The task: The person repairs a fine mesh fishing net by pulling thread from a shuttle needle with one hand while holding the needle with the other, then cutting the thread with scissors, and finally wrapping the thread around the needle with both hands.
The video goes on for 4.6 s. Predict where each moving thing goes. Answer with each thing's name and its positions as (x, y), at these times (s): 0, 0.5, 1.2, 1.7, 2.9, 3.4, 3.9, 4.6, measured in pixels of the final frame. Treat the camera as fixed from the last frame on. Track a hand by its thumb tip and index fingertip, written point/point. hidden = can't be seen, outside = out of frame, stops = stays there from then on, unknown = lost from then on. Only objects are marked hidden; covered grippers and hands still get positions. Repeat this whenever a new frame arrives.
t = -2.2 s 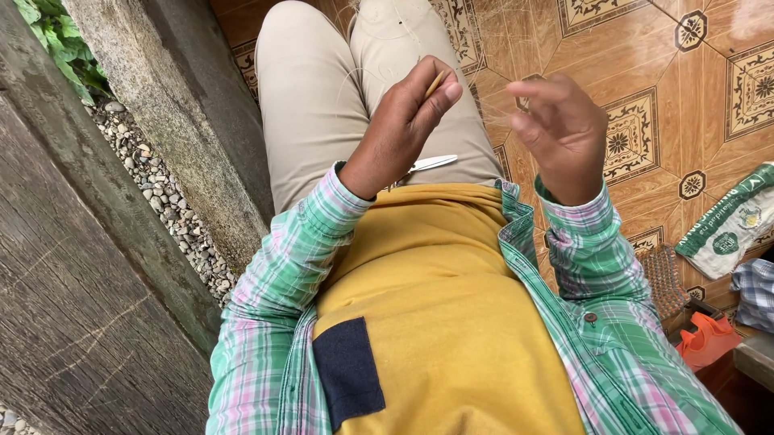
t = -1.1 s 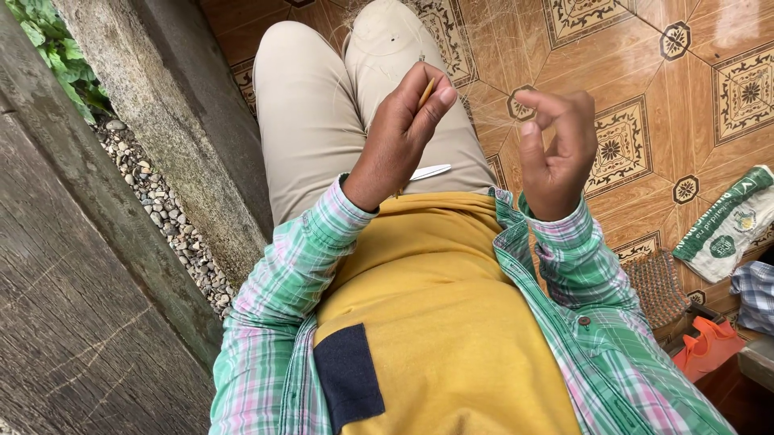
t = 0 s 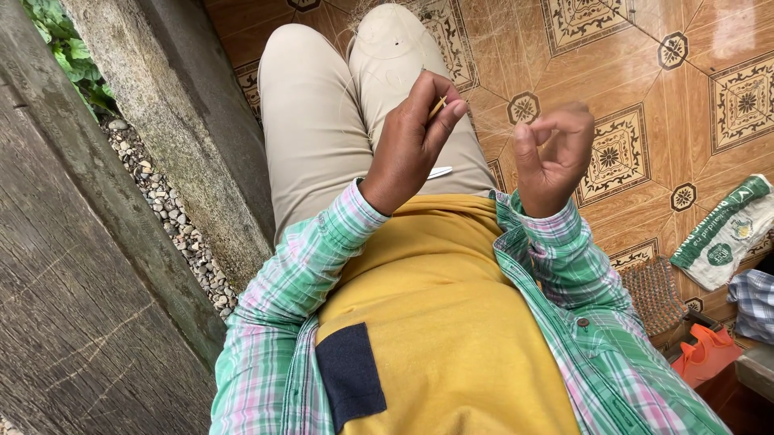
yellow netting shuttle needle: (435, 110) (442, 133) (505, 164) (501, 150) (402, 167) (462, 138) (475, 123) (487, 134)
left hand: (462, 105)/(450, 108) (464, 130)/(450, 104) (511, 161)/(520, 111) (502, 154)/(521, 114) (494, 160)/(509, 146) (494, 132)/(510, 112) (505, 141)/(510, 128) (496, 145)/(499, 141)
right hand: (525, 121)/(537, 127) (535, 125)/(553, 124) (536, 141)/(551, 136) (534, 145)/(550, 138) (529, 139)/(520, 139) (515, 152)/(513, 151) (520, 150)/(520, 149) (511, 159)/(515, 156)

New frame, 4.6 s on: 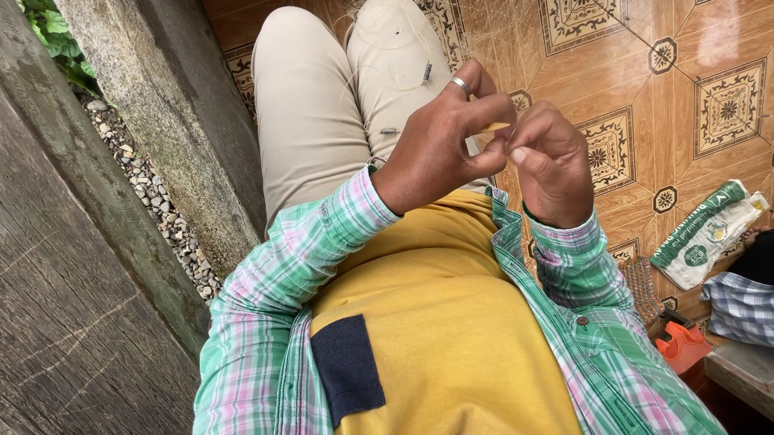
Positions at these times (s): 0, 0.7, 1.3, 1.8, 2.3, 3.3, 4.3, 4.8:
yellow netting shuttle needle: (492, 127) (472, 147) (465, 146) (461, 146) (464, 166) (399, 142) (398, 93) (464, 122)
fine mesh fishing net: (498, 88) (488, 91) (486, 94) (485, 93) (485, 94) (482, 98) (489, 94) (498, 89)
left hand: (500, 138)/(504, 134) (513, 151)/(526, 125) (504, 146)/(496, 144) (498, 138)/(484, 138) (491, 145)/(487, 145) (493, 164)/(489, 152) (409, 92)/(431, 85) (449, 121)/(466, 106)
right hand: (514, 154)/(518, 151) (533, 151)/(531, 149) (526, 154)/(523, 151) (515, 151)/(518, 152) (508, 134)/(509, 127) (501, 139)/(499, 134) (511, 128)/(508, 124) (517, 124)/(509, 122)

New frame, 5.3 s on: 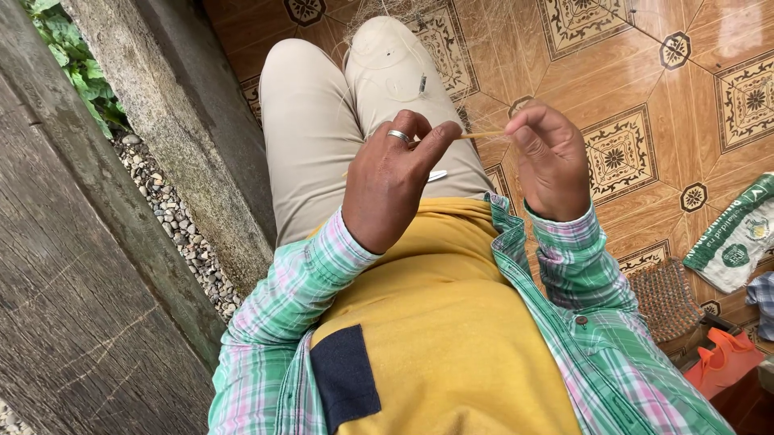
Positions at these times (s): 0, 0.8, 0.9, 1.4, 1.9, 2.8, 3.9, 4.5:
yellow netting shuttle needle: (469, 135) (472, 140) (475, 142) (473, 152) (533, 226) (514, 212) (438, 120) (438, 127)
left hand: (424, 140)/(454, 130) (453, 136)/(454, 139) (458, 139)/(459, 142) (484, 148)/(499, 146) (549, 276)/(552, 281) (499, 225)/(499, 215) (461, 144)/(448, 117) (463, 148)/(461, 142)
right hand: (517, 127)/(510, 132) (492, 142)/(488, 142) (492, 145)/(488, 143) (480, 153)/(477, 146) (497, 136)/(489, 140) (505, 131)/(500, 133) (497, 136)/(497, 143) (493, 138)/(491, 145)

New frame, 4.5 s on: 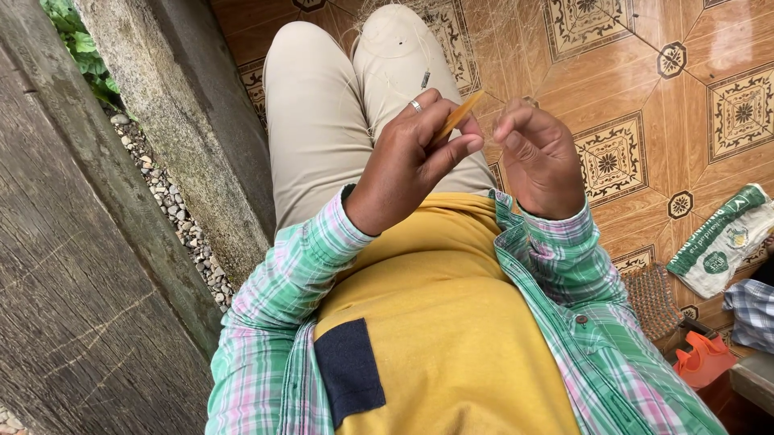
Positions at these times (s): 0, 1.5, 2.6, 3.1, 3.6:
yellow netting shuttle needle: (455, 117) (447, 124) (486, 146) (409, 233) (440, 177)
fine mesh fishing net: (489, 97) (486, 94) (488, 77) (492, 23) (495, 18)
left hand: (479, 139)/(476, 133) (442, 125)/(451, 115) (479, 146)/(505, 121) (428, 219)/(452, 217) (458, 190)/(446, 135)
right hand: (506, 132)/(502, 139) (520, 127)/(518, 133) (490, 131)/(493, 133) (491, 111)/(483, 111) (495, 112)/(486, 111)

